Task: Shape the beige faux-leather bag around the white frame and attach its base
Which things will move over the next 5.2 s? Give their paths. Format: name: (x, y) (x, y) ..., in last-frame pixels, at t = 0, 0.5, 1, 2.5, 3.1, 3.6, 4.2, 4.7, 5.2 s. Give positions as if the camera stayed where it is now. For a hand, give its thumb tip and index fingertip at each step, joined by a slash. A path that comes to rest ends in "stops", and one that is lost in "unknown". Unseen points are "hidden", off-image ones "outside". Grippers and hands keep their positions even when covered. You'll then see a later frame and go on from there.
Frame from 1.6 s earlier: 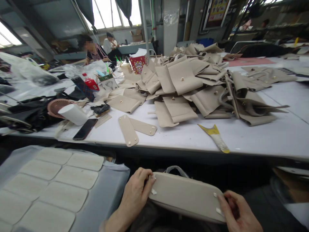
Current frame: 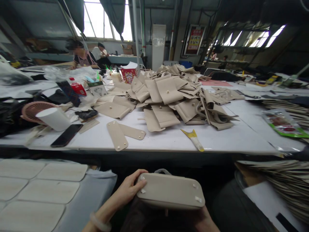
beige faux-leather bag: (170, 200) (171, 199) (171, 195) (139, 174) (86, 227) (109, 231) outside outside outside
beige base panel with studs: (171, 189) (170, 184) (166, 180) hidden outside (107, 225) outside outside hidden
left hand: (147, 180)/(149, 175) (143, 178)/(146, 175) (142, 176)/(144, 173) (129, 181)/(138, 185) unknown
right hand: (195, 187)/(184, 196) (202, 209)/(199, 200) (190, 201)/(186, 192) (131, 198)/(138, 174) (99, 204)/(109, 181) (108, 215)/(109, 204) (116, 200)/(118, 208) outside/(139, 222) outside/(121, 231)

